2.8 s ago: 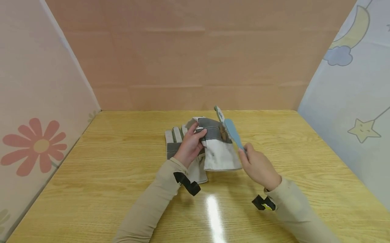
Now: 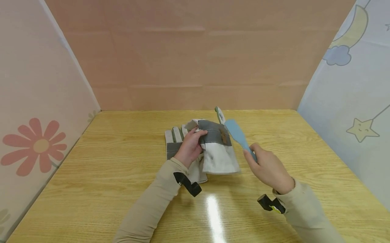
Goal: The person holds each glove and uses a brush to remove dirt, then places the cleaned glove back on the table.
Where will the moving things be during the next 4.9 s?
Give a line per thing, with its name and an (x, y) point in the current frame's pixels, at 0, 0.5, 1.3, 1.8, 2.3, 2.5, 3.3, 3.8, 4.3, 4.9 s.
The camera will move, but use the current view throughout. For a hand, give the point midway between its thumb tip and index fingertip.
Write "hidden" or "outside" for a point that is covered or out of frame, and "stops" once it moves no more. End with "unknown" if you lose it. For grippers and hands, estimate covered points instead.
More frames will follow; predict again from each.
light blue brush: (240, 138) (237, 141) (236, 139) (237, 139) (236, 139) (235, 140) (235, 141) (237, 139) (236, 141) (233, 144)
right hand: (250, 155) (247, 158) (245, 155) (248, 156) (247, 156) (245, 156) (246, 159) (248, 160) (248, 161) (245, 164)

